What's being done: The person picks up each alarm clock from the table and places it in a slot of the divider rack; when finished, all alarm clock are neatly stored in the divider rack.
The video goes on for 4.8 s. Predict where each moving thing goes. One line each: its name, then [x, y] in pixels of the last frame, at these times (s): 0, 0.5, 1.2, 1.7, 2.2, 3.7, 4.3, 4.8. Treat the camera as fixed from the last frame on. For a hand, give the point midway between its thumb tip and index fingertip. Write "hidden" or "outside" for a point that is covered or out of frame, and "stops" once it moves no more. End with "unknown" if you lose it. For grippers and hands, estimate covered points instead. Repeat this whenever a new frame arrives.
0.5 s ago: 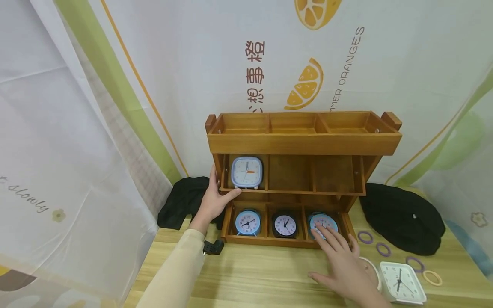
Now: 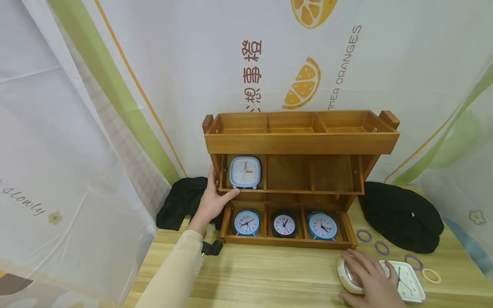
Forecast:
cream alarm clock with brown face: [356, 273] [357, 274] [355, 273] [348, 248] [332, 219] [286, 172] stops
right hand: [339, 276] [348, 279] [346, 274] [340, 252] [328, 221] [282, 176] stops

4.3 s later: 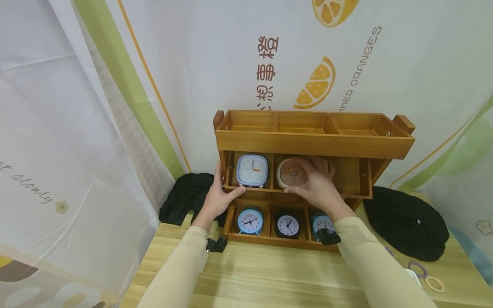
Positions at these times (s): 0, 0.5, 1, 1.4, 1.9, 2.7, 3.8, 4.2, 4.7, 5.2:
white square alarm clock: [412, 277] [412, 277] [412, 277] [412, 277] [412, 277] [404, 287] [399, 249] [390, 223] [370, 195] [357, 181]
right hand: [289, 177] [289, 179] [298, 190] [323, 210] [370, 248] [396, 283] [385, 248] [373, 221] [354, 196] [345, 182]

